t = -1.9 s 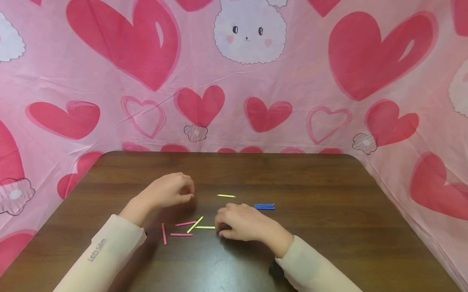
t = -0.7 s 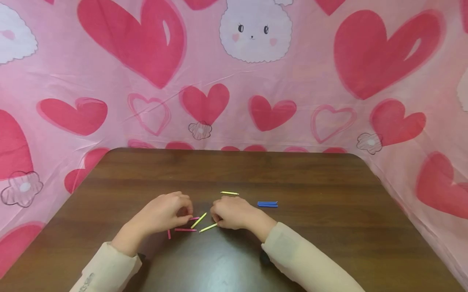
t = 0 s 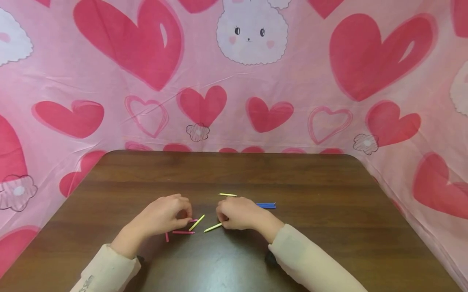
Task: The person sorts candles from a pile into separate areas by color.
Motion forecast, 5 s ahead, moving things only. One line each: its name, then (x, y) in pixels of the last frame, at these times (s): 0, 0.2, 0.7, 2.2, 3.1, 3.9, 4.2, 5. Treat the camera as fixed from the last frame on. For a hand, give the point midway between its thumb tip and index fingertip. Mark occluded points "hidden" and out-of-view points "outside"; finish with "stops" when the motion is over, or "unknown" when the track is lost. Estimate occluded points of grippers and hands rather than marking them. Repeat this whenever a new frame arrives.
yellow candle: (214, 228) (218, 224) (224, 212) (228, 196) stops
right hand: (225, 226) (229, 223) (235, 213) (237, 200) (236, 198) (238, 200) (236, 204) (225, 222)

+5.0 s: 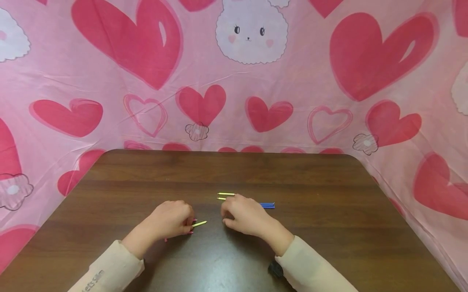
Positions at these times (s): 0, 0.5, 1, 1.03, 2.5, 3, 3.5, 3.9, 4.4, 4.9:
yellow candle: (198, 224) (195, 223) (190, 216) (190, 216) (223, 194) (227, 195) stops
left hand: (187, 231) (183, 231) (176, 223) (177, 223) (214, 196) (218, 197) (220, 198) (218, 195) (209, 196) (188, 195)
right hand: (224, 222) (215, 233) (205, 240) (205, 240) (202, 244) (201, 246) (202, 246) (202, 246) (202, 244) (201, 231)

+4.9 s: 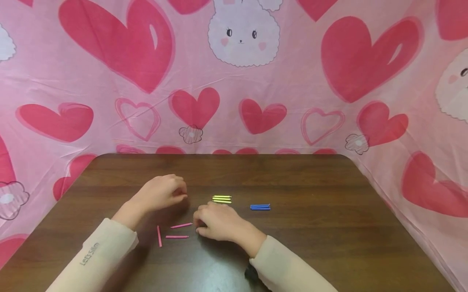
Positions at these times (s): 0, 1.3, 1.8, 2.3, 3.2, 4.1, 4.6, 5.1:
pink candle: (181, 225) (181, 225) (182, 227) (183, 227) (186, 230) (181, 209) (183, 196) (185, 195)
left hand: (182, 198) (166, 221) (170, 227) (171, 231) (175, 235) (169, 213) (172, 200) (175, 198)
right hand: (197, 234) (190, 228) (192, 229) (193, 229) (196, 232) (195, 234) (191, 237) (189, 241)

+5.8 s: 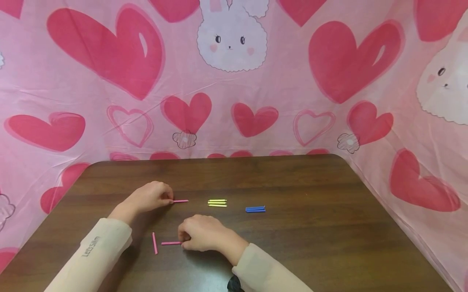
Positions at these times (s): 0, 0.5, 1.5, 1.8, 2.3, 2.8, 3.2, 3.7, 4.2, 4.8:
pink candle: (172, 243) (172, 244) (170, 246) (175, 246) (184, 242) (189, 236) (189, 236) (188, 237) (181, 234) (165, 214)
left hand: (169, 204) (168, 204) (158, 211) (160, 213) (167, 219) (176, 234) (180, 241) (178, 242) (168, 240) (151, 220)
right hand: (182, 249) (180, 248) (179, 248) (184, 248) (191, 247) (198, 240) (198, 241) (198, 242) (192, 239) (181, 246)

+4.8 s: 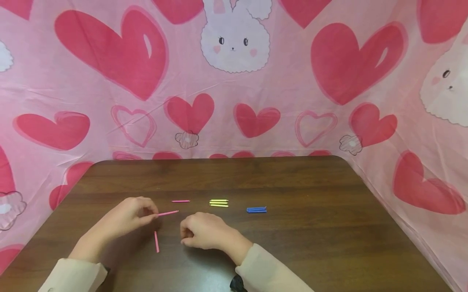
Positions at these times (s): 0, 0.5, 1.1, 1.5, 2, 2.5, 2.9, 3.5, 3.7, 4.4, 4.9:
pink candle: (167, 213) (174, 204) (180, 202) stops
pink candle: (156, 242) (156, 242) (156, 242) (156, 239) (157, 238) (157, 241) (160, 241) (169, 241) (172, 239) (192, 223) (193, 233)
left hand: (154, 219) (162, 208) (168, 204) (170, 204) (170, 205) (170, 205) (170, 204) (162, 203) (160, 205) (171, 221) (185, 236)
right hand: (183, 245) (169, 249) (159, 251) (156, 251) (154, 252) (162, 247) (167, 247) (178, 245) (182, 242) (202, 231) (204, 239)

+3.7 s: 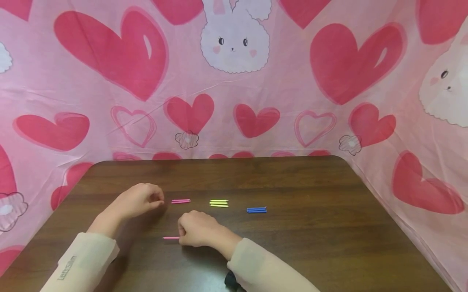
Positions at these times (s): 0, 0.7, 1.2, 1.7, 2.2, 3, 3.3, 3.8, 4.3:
pink candle: (173, 238) (193, 225) (194, 234) (189, 236) (187, 235) (177, 230) (177, 228) (177, 212) (180, 205)
left hand: (160, 206) (171, 221) (186, 236) (180, 242) (179, 242) (165, 236) (167, 230) (168, 216) (171, 208)
right hand: (183, 243) (202, 231) (204, 239) (198, 242) (197, 240) (211, 231) (222, 227) (247, 223) (275, 218)

